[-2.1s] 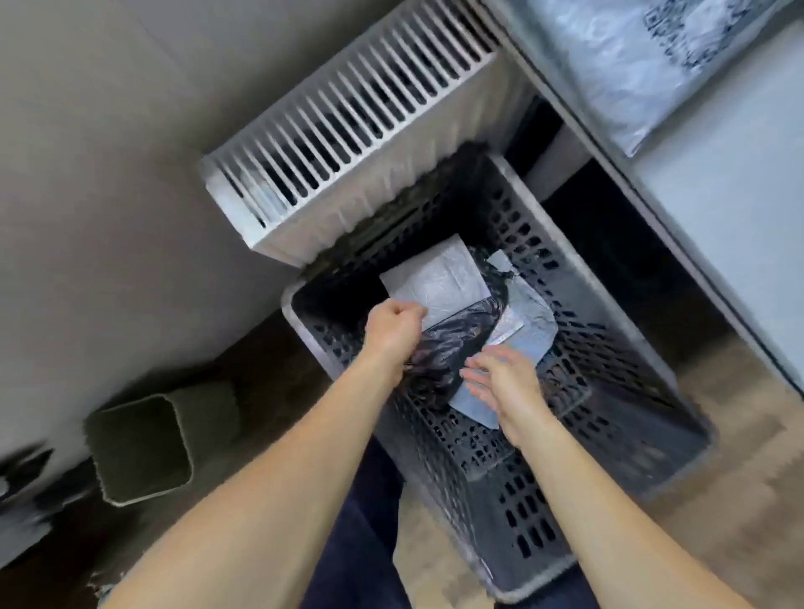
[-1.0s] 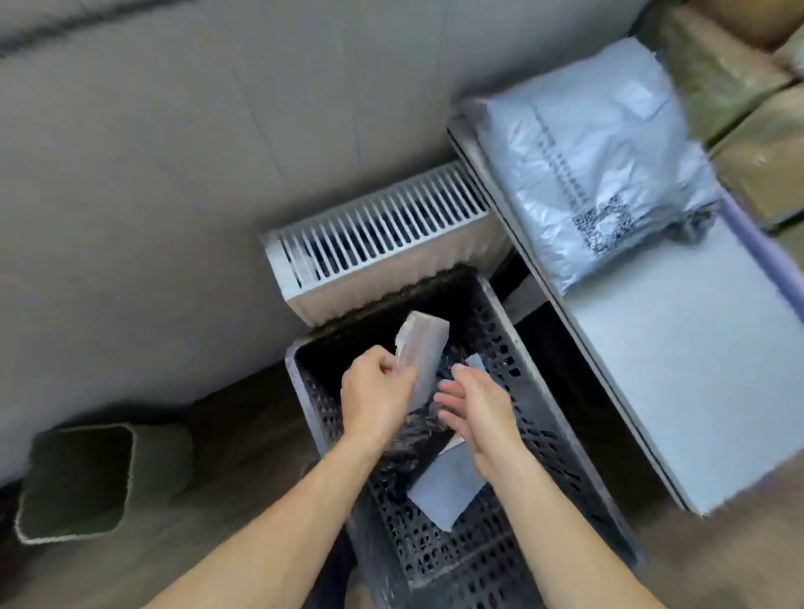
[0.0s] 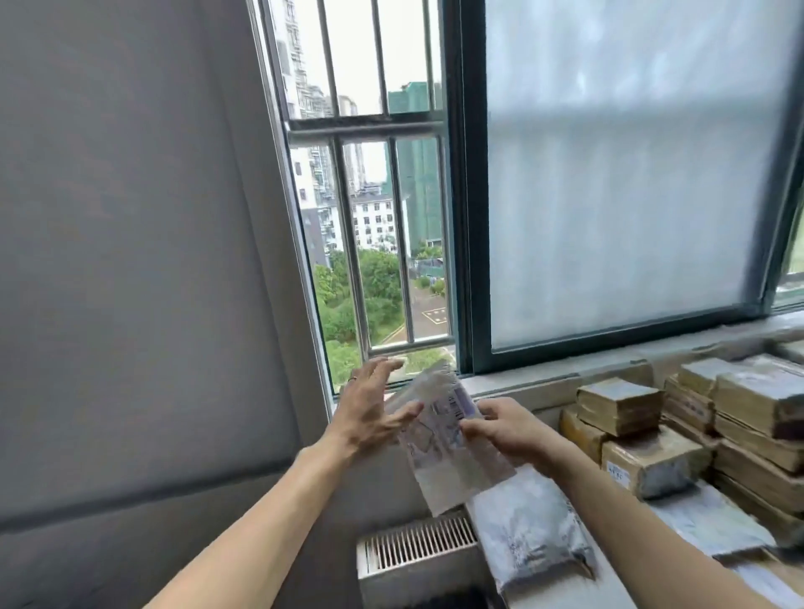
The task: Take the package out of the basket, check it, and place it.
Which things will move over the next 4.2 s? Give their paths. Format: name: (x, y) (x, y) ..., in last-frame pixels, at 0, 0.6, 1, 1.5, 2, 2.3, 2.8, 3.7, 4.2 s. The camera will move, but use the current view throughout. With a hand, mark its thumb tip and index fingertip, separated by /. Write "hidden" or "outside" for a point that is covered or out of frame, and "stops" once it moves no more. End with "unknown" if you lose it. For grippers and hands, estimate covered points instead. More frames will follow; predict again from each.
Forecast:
small white mailer envelope: (448, 438) (472, 331) (466, 273) (475, 241) (488, 260) (495, 290) (599, 357) outside outside
left hand: (426, 404)/(402, 365) (433, 278)/(433, 278) (413, 227)/(411, 232) (416, 266)/(413, 269) (435, 287)/(428, 292) (441, 308)/(428, 318) (500, 410)/(505, 426) outside outside
right hand: (462, 426)/(463, 436) (534, 292)/(530, 289) (537, 291)/(517, 288) (540, 263)/(528, 252) (551, 277)/(541, 270) (551, 313)/(557, 326) (726, 412)/(734, 430) outside outside

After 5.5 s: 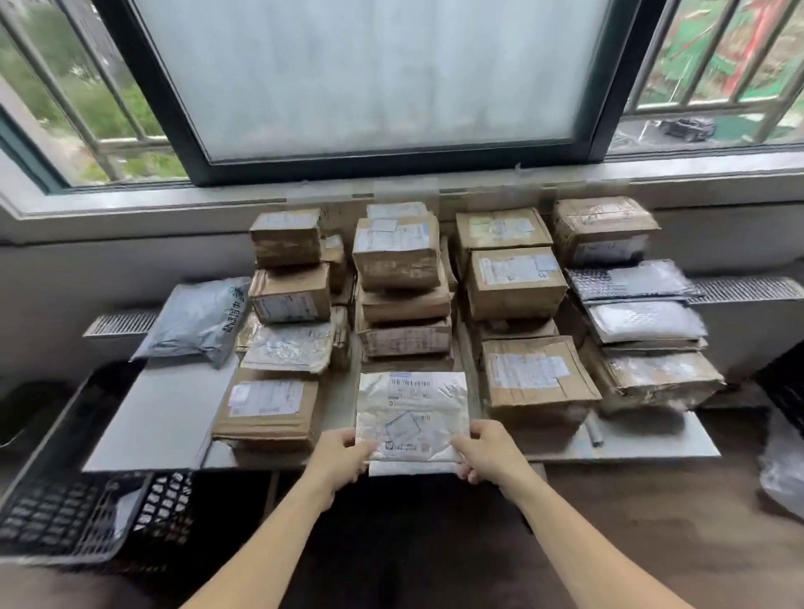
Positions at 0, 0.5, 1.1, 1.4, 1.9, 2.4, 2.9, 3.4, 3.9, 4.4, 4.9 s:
black plastic bag package: (146, 451) (146, 451) (146, 451) (146, 451) (146, 451) (146, 451) (146, 451) (146, 451) (154, 434) (117, 428) outside
left hand: (376, 443)/(378, 446) (368, 449)/(366, 439) (356, 460)/(352, 455) (268, 523)/(267, 520) outside outside outside (52, 450)/(67, 449) (92, 446)/(105, 440) (71, 456)/(88, 444) (6, 392)/(22, 388)
right hand: (461, 443)/(457, 448) (457, 451)/(454, 449) (447, 459)/(460, 449) (365, 522)/(365, 509) (122, 600)/(115, 594) outside outside (70, 482)/(74, 485) (127, 457)/(138, 458) (109, 462)/(109, 457) (14, 390)/(23, 385)

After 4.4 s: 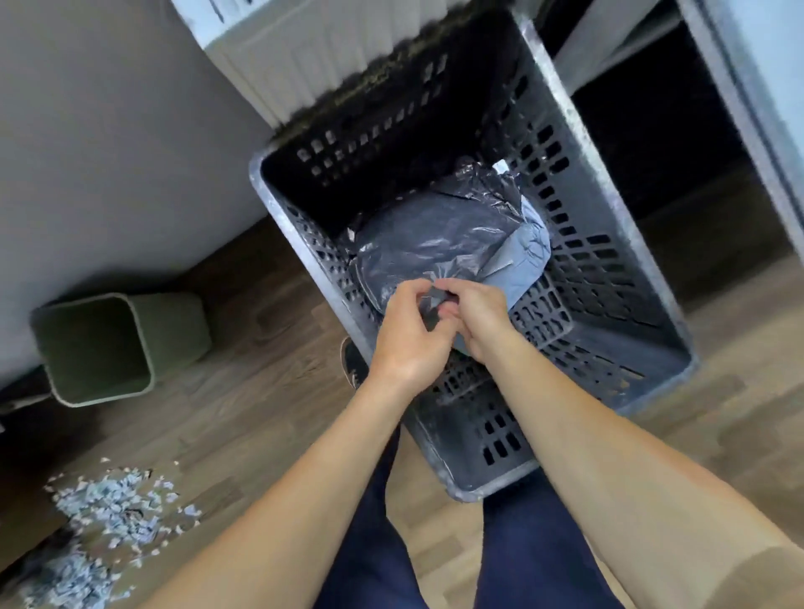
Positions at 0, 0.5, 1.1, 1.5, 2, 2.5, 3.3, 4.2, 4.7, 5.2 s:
black plastic bag package: (433, 239) (548, 301) hidden hidden hidden hidden hidden hidden hidden hidden
left hand: (446, 318)/(435, 288) (501, 263)/(525, 218) unknown
right hand: (444, 293)/(433, 288) (654, 214)/(577, 189) unknown

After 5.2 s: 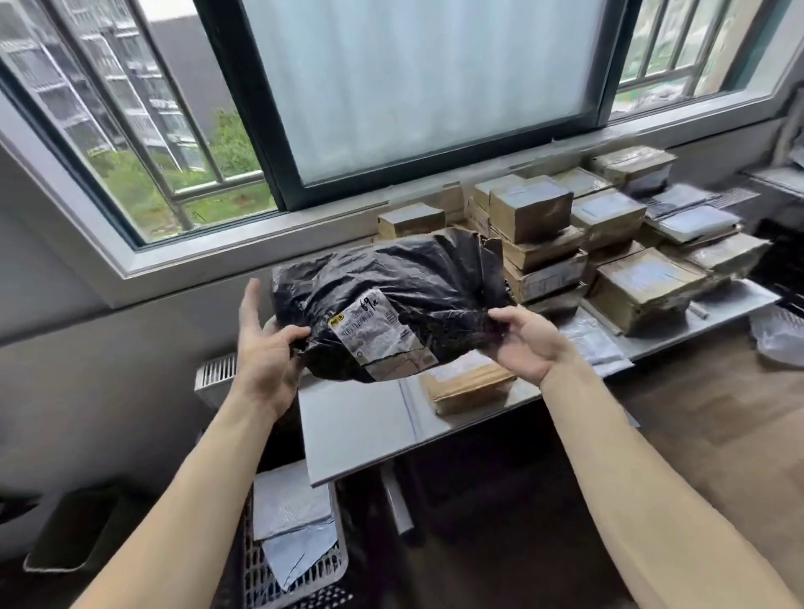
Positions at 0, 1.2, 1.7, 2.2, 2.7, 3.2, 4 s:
black plastic bag package: (392, 305) (452, 330) (451, 317) (469, 333) (465, 339) (459, 351) (464, 330)
left hand: (306, 335)/(272, 282) (392, 332)/(391, 316) (412, 263)/(433, 251) (446, 294)/(441, 279) (445, 318)/(425, 301) (439, 319)/(423, 302) (337, 363)/(319, 356)
right hand: (490, 322)/(478, 312) (512, 328)/(504, 314) (491, 363)/(483, 365) (486, 379)/(484, 384) (468, 307)/(472, 302) (447, 320)/(447, 298) (365, 342)/(366, 318)

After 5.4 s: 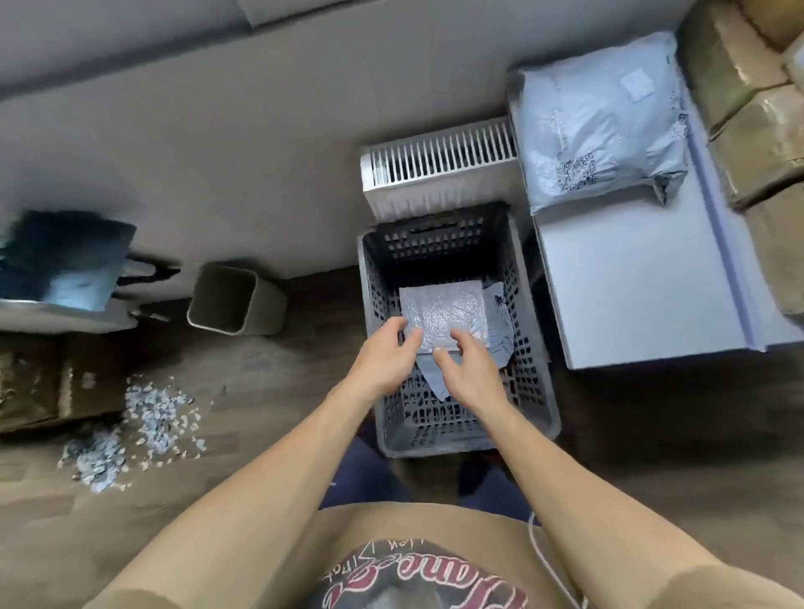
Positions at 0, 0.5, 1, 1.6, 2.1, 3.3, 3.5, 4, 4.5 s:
white padded bubble mailer: (443, 314) (443, 314) (440, 301) (452, 293) (428, 299) hidden hidden hidden hidden
left hand: (420, 327)/(406, 316) (426, 326)/(423, 319) (420, 340)/(416, 336) (445, 312)/(434, 316) (409, 303)/(417, 301) unknown
right hand: (436, 347)/(451, 328) (431, 359)/(437, 367) (424, 344)/(424, 348) (427, 322)/(425, 323) (434, 355)/(432, 355) unknown

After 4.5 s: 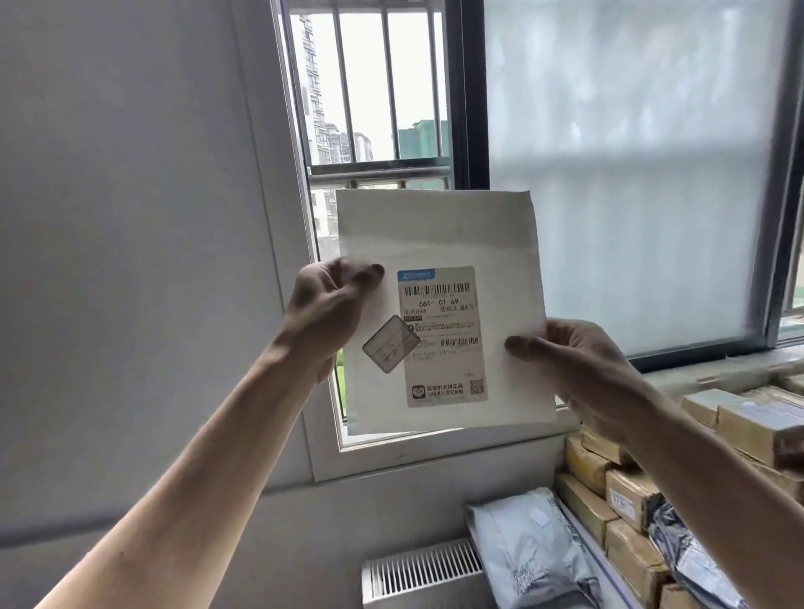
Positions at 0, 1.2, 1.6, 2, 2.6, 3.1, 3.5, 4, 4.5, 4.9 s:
white padded bubble mailer: (443, 310) outside outside (732, 588) (710, 602) (707, 574) (707, 560) (707, 560) hidden hidden
left hand: (377, 267)/(383, 279) outside outside (689, 556)/(702, 585) (667, 563)/(671, 576) (691, 593)/outside outside outside outside outside
right hand: (509, 342)/(498, 340) outside outside outside (796, 582)/(754, 539) (771, 562)/(746, 529) outside outside outside outside

